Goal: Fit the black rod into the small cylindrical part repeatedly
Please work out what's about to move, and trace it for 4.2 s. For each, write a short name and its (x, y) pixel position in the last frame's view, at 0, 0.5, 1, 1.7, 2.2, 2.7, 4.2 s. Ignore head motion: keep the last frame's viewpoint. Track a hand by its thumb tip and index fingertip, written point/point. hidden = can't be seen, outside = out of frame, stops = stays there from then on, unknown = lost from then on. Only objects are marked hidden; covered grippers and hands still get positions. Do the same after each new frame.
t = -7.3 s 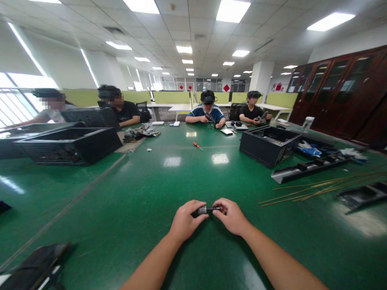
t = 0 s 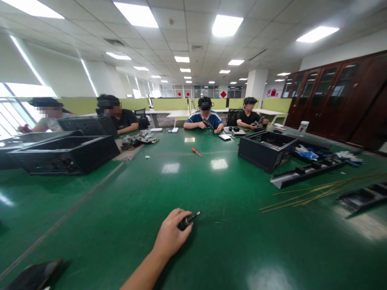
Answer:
black rod with silver band: (187, 221) (188, 224) (188, 224) (197, 231) (196, 230) stops
left hand: (191, 224)/(193, 216) (190, 225)/(193, 217) (192, 229)/(192, 216) (199, 235)/(201, 226) (198, 234)/(201, 224) stops

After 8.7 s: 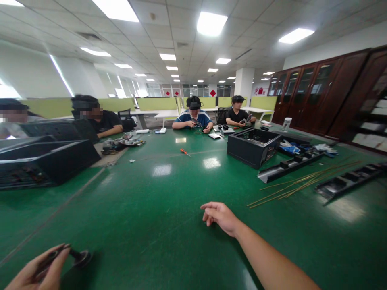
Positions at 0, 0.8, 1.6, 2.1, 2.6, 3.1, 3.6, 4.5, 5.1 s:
black rod with silver band: hidden (106, 251) (189, 230) stops
right hand: (205, 210)/(201, 209) (200, 222)/(198, 216) (196, 235)/(194, 229) (197, 234)/(194, 231) (195, 234)/(192, 230) (195, 233)/(193, 232) (197, 233)/(194, 231) stops

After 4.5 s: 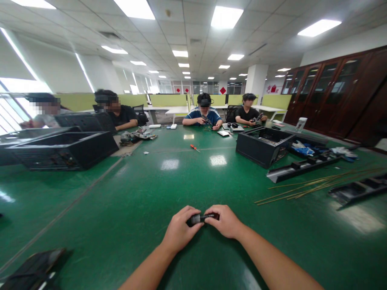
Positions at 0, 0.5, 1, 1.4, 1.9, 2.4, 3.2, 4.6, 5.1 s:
black rod with silver band: (197, 219) (197, 219) (196, 218) (196, 218) (195, 217) (178, 206) (96, 240) hidden hidden
small dark cylindrical part: (216, 216) (216, 216) (217, 214) (218, 215) (219, 213) (218, 208) (217, 209) hidden hidden
left hand: (200, 222)/(202, 214) (200, 222)/(201, 213) (199, 222)/(201, 213) (200, 222)/(201, 213) (199, 221)/(200, 212) (184, 208)/(182, 203) (111, 232)/(97, 216) unknown
right hand: (206, 220)/(203, 218) (207, 219)/(204, 218) (208, 219)/(205, 217) (208, 219)/(206, 217) (210, 217)/(208, 216) (213, 212)/(211, 210) (212, 213)/(210, 211) (213, 203)/(209, 210) (212, 204)/(208, 211)

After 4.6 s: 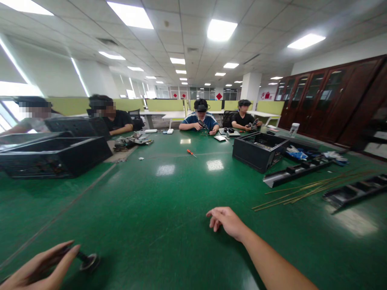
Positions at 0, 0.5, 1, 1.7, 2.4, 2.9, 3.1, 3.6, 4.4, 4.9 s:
black rod with silver band: hidden hidden (82, 259) (205, 190) (190, 236) stops
right hand: (211, 210)/(206, 217) (210, 211)/(206, 218) (209, 213)/(206, 220) (209, 219)/(212, 198) (200, 240)/(196, 224) (197, 236)/(195, 231) (197, 235)/(194, 233) (200, 236)/(195, 234) stops

